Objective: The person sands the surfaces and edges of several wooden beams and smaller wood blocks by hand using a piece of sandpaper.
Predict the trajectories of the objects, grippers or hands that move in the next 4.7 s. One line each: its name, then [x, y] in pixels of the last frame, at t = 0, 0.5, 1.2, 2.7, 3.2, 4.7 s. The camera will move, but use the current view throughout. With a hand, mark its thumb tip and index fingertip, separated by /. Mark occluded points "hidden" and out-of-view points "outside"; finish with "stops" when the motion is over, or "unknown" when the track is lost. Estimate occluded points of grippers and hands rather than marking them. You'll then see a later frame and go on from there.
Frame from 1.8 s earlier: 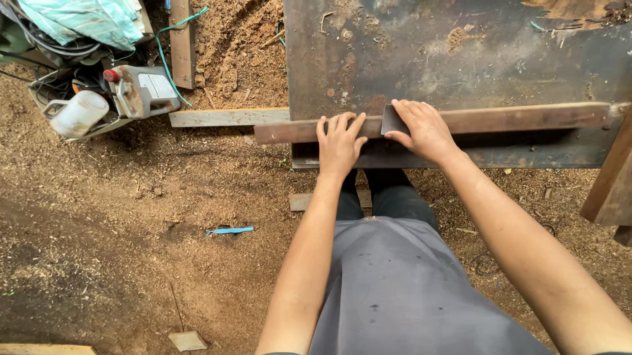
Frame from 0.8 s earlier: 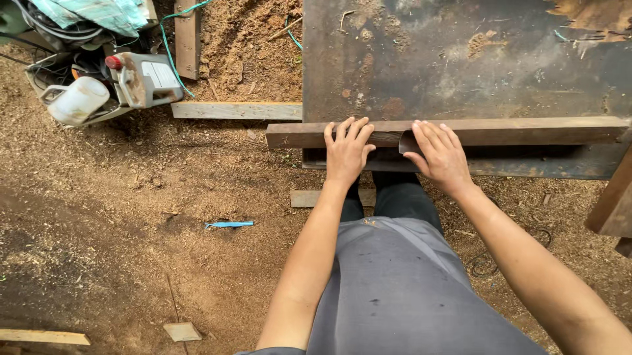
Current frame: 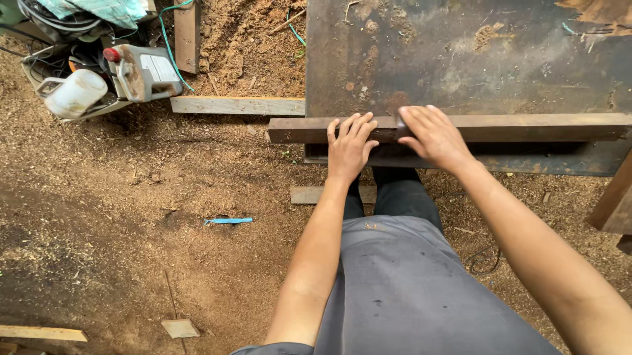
long brown wooden beam: [449, 128] [449, 128] [448, 132] [446, 148] stops
dark piece of sandpaper: [407, 126] [409, 125] [395, 125] [384, 150] [399, 141] [398, 145]
left hand: [376, 143]/[374, 123] [376, 143]/[374, 123] [375, 145]/[373, 124] [364, 157]/[366, 134] [362, 159]/[360, 130] [365, 163]/[362, 126]
right hand: [401, 140]/[403, 108] [406, 140]/[406, 110] [387, 132]/[382, 121] [374, 162]/[370, 143] [388, 156]/[380, 143] [396, 161]/[401, 126]

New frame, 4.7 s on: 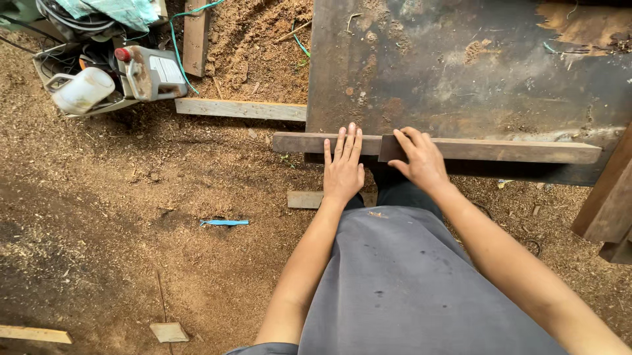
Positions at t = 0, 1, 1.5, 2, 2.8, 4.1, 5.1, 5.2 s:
long brown wooden beam: [436, 148] [441, 136] [433, 143] [429, 130] [435, 134] [432, 131] [428, 123] [429, 119]
dark piece of sandpaper: [393, 148] [391, 135] [397, 137] [382, 129] [380, 130] [409, 135] [415, 112] [419, 109]
left hand: [361, 165]/[358, 129] [366, 142]/[363, 119] [359, 152]/[359, 124] [356, 140]/[353, 117] [351, 151]/[352, 122] [384, 139]/[396, 110] [392, 131]/[393, 109] [391, 129]/[392, 108]
right hand: [392, 163]/[396, 130] [391, 152]/[394, 118] [392, 155]/[404, 119] [379, 147]/[387, 110] [377, 148]/[385, 111] [408, 152]/[415, 114] [415, 131]/[419, 93] [419, 128]/[423, 90]

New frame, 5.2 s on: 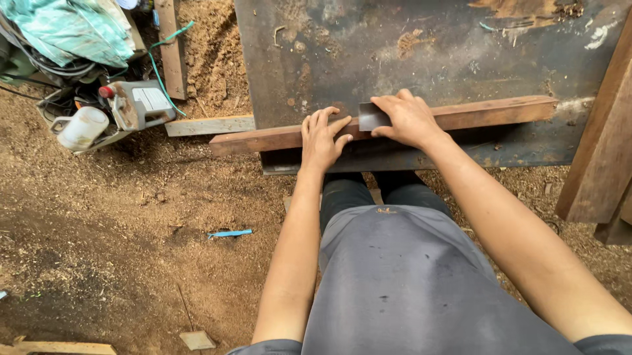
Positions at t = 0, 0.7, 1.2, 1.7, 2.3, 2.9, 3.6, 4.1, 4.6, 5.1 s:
long brown wooden beam: [385, 125] [384, 135] [377, 144] [374, 144] [373, 137] [379, 134] [374, 139] [374, 137] [372, 131] [376, 133]
dark piece of sandpaper: [373, 116] [383, 134] [375, 142] [375, 142] [399, 127] [396, 125] [414, 128] [397, 128] [428, 111] [444, 115]
left hand: [349, 138]/[347, 119] [356, 152]/[348, 133] [362, 160]/[358, 129] [357, 159]/[360, 134] [360, 150]/[362, 121] [373, 146]/[370, 120] [381, 152]/[371, 123] [378, 142]/[376, 121] [378, 148]/[378, 120] [382, 145]/[381, 117]
right hand: [376, 135]/[375, 97] [386, 153]/[383, 116] [381, 158]/[376, 122] [378, 161]/[378, 124] [378, 143]/[379, 126] [379, 137]/[378, 126] [394, 135]/[395, 125] [382, 150]/[381, 130] [412, 129]/[411, 111] [427, 128]/[433, 109]

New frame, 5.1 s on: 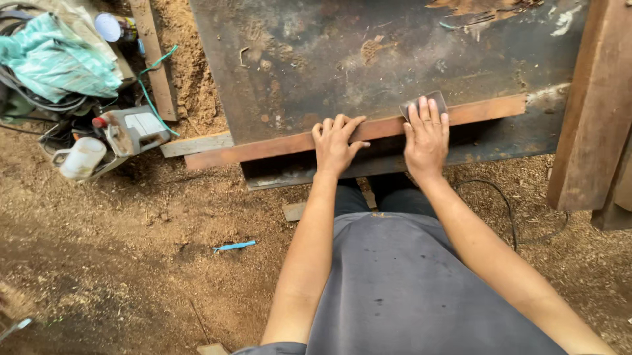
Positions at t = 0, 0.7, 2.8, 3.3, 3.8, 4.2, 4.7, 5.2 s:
long brown wooden beam: [357, 132] [347, 132] [401, 305] outside outside outside [416, 289] [404, 302]
dark piece of sandpaper: [423, 107] [393, 121] outside outside outside outside outside outside
left hand: [364, 144]/[359, 116] [359, 144]/[354, 118] [387, 291]/[384, 273] [447, 349]/outside outside outside [337, 269]/[351, 222] [191, 354]/[252, 232]
right hand: [407, 123]/[411, 102] [381, 137]/[380, 116] outside unknown

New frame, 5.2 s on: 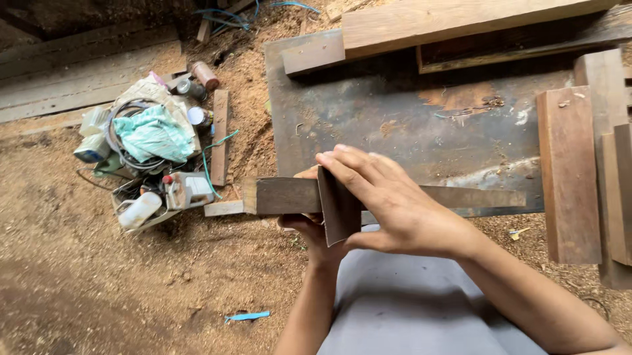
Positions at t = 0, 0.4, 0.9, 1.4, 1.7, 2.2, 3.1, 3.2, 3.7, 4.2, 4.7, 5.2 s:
long brown wooden beam: [420, 197] [417, 191] [413, 195] [420, 194] [415, 197] [425, 206] [399, 211] [393, 212] [386, 195] [390, 175] [385, 167] [387, 170]
dark piece of sandpaper: [338, 205] [335, 204] [339, 211] [359, 207] [350, 205] [335, 200] [285, 221] [285, 219] hidden hidden hidden [291, 159]
left hand: [278, 225]/[322, 167] [326, 223]/[364, 183] [323, 223]/[349, 166] [298, 223]/[339, 177] [297, 233]/[305, 162] [298, 243]/[318, 181] [292, 261]/[305, 193] [289, 260]/[302, 192] [292, 226]/[313, 164] [258, 226]/[277, 174] [262, 212]/[267, 151] [283, 221]/[278, 170]
right hand: [344, 252]/[322, 153] [301, 263]/[319, 153] [317, 238]/[328, 153] [325, 217]/[351, 145] [301, 245]/[312, 163] [298, 262]/[304, 186] [293, 286]/[285, 204] [292, 278]/[284, 202] [291, 242]/[301, 158] [280, 215]/[288, 143] [262, 215]/[266, 148] [275, 214]/[270, 148]

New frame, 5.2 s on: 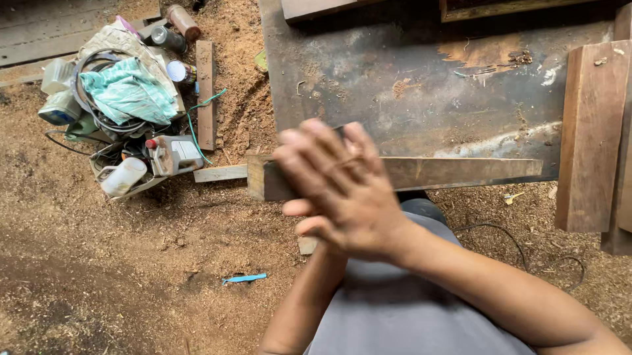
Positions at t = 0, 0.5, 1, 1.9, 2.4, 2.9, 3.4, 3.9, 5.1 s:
long brown wooden beam: [425, 173] [422, 180] [429, 189] [417, 186] [406, 184] [415, 189] [422, 198] [417, 195] [417, 178]
dark piece of sandpaper: [321, 163] [361, 175] [374, 190] [362, 187] [355, 185] [298, 205] [280, 215] [309, 225] [271, 213]
left hand: [305, 225]/[297, 164] [321, 210]/[326, 159] [331, 181]/[330, 172] [309, 191]/[316, 173] [290, 190]/[288, 170] [289, 245]/[287, 194] [305, 234]/[301, 185] [313, 222]/[334, 180] [303, 205]/[328, 167]
right hand: [302, 226]/[297, 149] [343, 224]/[335, 150] [362, 215]/[355, 149] [335, 226]/[328, 161] [337, 204]/[337, 143] [305, 248]/[288, 178] [318, 255]/[287, 208] [322, 254]/[292, 188] [294, 254]/[254, 198]

